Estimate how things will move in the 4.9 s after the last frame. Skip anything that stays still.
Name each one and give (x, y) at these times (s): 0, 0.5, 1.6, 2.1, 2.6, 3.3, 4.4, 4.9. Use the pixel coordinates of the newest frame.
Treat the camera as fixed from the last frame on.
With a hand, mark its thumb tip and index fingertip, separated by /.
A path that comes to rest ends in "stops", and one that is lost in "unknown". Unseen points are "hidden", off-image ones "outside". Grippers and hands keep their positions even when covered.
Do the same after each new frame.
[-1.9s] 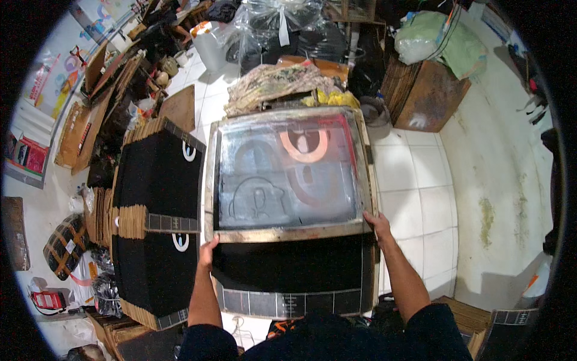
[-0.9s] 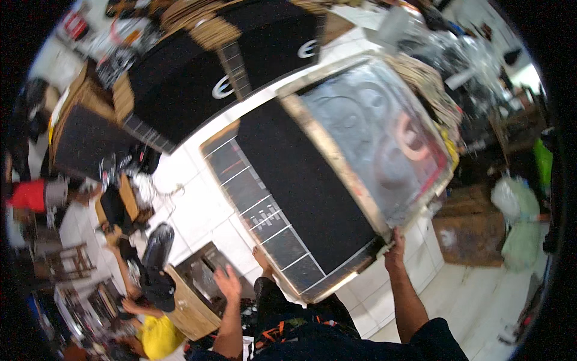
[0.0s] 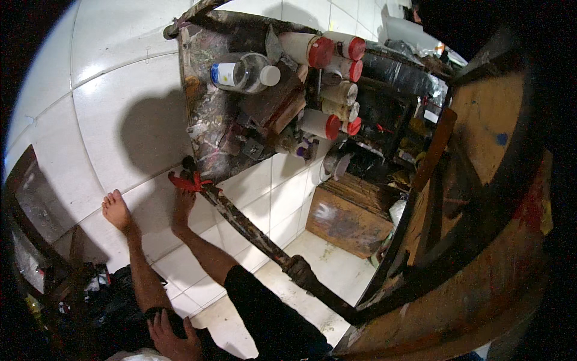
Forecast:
metal screw clamp: hidden hidden hidden hidden hidden hidden (367, 249) (414, 198)
metal screw clamp: hidden hidden hidden hidden hidden hidden (365, 254) (429, 159)
left hand: (183, 321)/(161, 313) (178, 321)/(159, 313) (190, 285)/(176, 286) (224, 205)/(213, 198) (255, 111)/(240, 102) (267, 100)/(274, 84) (366, 261)/(359, 261) (420, 165)/(423, 166)
right hand: (427, 255)/(412, 244) (428, 250)/(414, 239) (372, 258)/(356, 233) (281, 290)/(279, 295) (281, 289)/(283, 296) (280, 291)/(283, 298) (361, 264)/(368, 243) (416, 200)/(413, 193)

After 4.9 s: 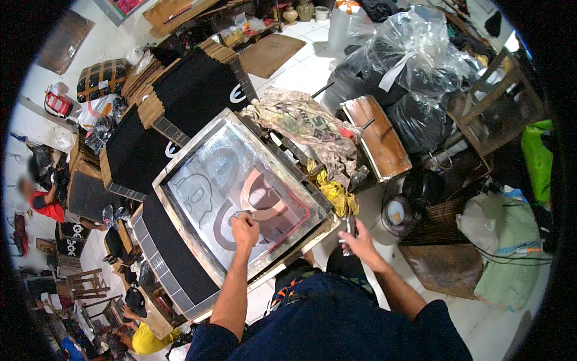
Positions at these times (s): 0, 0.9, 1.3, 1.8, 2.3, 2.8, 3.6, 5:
metal screw clamp: (350, 230) (331, 150) (281, 136) (264, 152) (268, 156) (265, 158) (267, 159) (270, 158)
metal screw clamp: (246, 218) (234, 229) stops
left hand: (255, 223)/(251, 224) (282, 169)/(267, 172) (284, 168)/(268, 171) (284, 164)/(266, 168) (280, 166)/(253, 163) (276, 166)/(251, 164) (277, 164)/(253, 164) (280, 163)/(258, 168)
right hand: (341, 233)/(346, 225) (335, 156)/(325, 142) (283, 147)/(271, 127) (276, 156)/(256, 145) (292, 146)/(289, 143) (353, 191)/(349, 192) (280, 144)/(279, 149) (280, 143)/(281, 145)

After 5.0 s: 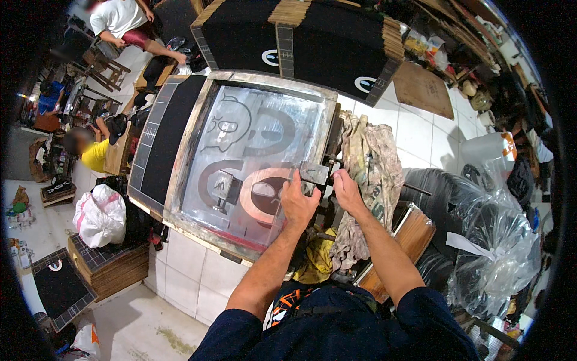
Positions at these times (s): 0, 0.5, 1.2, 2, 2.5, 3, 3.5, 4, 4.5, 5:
right hand: (337, 174)/(336, 175) (337, 170)/(334, 185) (337, 171)/(336, 179) (334, 168)/(332, 184) (330, 179)/(330, 181) (329, 185)/(332, 181) (332, 189)/(335, 180) (332, 187)/(334, 183) (331, 187)/(334, 182) (338, 175)/(333, 182)

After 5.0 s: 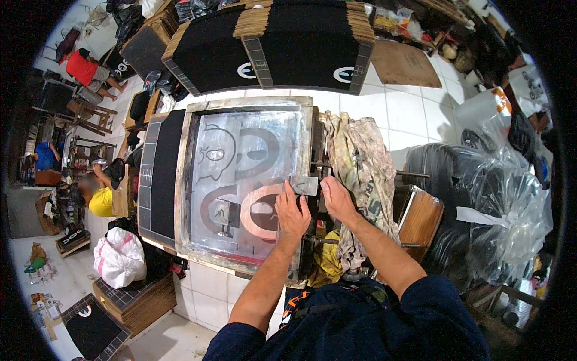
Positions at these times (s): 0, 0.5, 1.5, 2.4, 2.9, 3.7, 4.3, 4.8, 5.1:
metal screw clamp: (222, 213) (222, 213) (222, 213) (222, 213) (222, 213) (222, 213) (279, 246) (292, 238) (303, 209)
left hand: (302, 197)/(286, 180) (307, 197)/(288, 180) (305, 197)/(288, 182) (302, 198)/(285, 180) (302, 198)/(287, 181) (297, 197)/(280, 182) (279, 227)/(279, 228) (285, 243)/(291, 240) (290, 239)/(281, 233)
right hand: (328, 179)/(327, 187) (331, 178)/(333, 183) (330, 176)/(330, 184) (326, 173)/(329, 185) (324, 176)/(329, 186) (331, 173)/(332, 185) (278, 254)/(290, 228) (307, 249)/(299, 228) (317, 229)/(310, 206)

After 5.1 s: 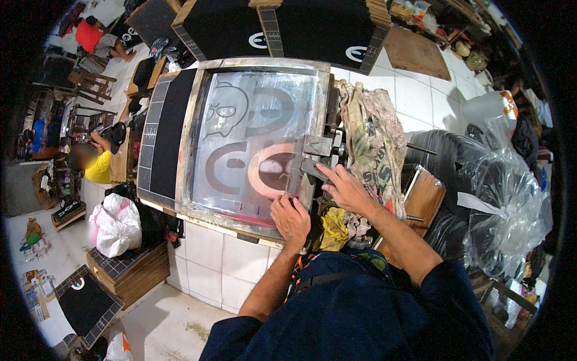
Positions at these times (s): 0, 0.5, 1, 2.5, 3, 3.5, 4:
metal screw clamp: (315, 169) (311, 178) (309, 175) (304, 220) stops
left hand: (297, 200)/(288, 194) (289, 203)/(282, 195) (278, 207)/(272, 195) (293, 222)/(287, 217) (292, 220)/(285, 214) (290, 219)/(286, 213) (292, 221)/(291, 215)
right hand: (326, 191)/(321, 167) (329, 190)/(331, 163) (325, 186)/(326, 162) (318, 231)/(322, 210) (322, 219)/(321, 221) (326, 212)/(325, 213) (325, 214)/(327, 220)

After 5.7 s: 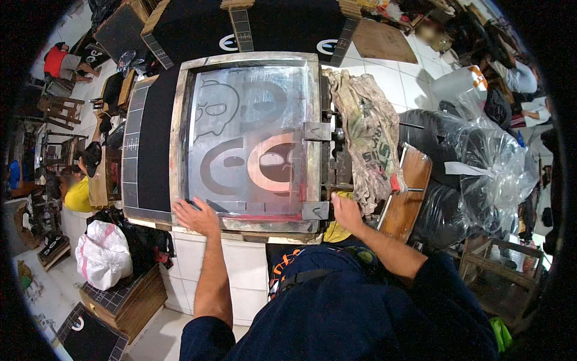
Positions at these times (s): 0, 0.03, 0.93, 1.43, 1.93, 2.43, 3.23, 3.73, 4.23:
metal screw clamp: (316, 210) (316, 210) (312, 209) (312, 209) (311, 208) (312, 210) (310, 209) (307, 207) (305, 203)
left hand: (194, 198)/(177, 199) (193, 198)/(177, 199) (193, 197)/(177, 197) (253, 193)/(238, 183) (241, 194)/(230, 186) (245, 193)/(234, 187) (240, 194)/(234, 190) (287, 212)/(283, 205) (284, 224)/(280, 217)
right hand: (334, 201)/(335, 209) (335, 199)/(335, 206) (330, 196)/(332, 212) (331, 193)/(333, 206) (329, 194)/(332, 205) (331, 194)/(332, 206) (328, 191)/(332, 207) (326, 195)/(327, 209) (323, 196)/(321, 203)

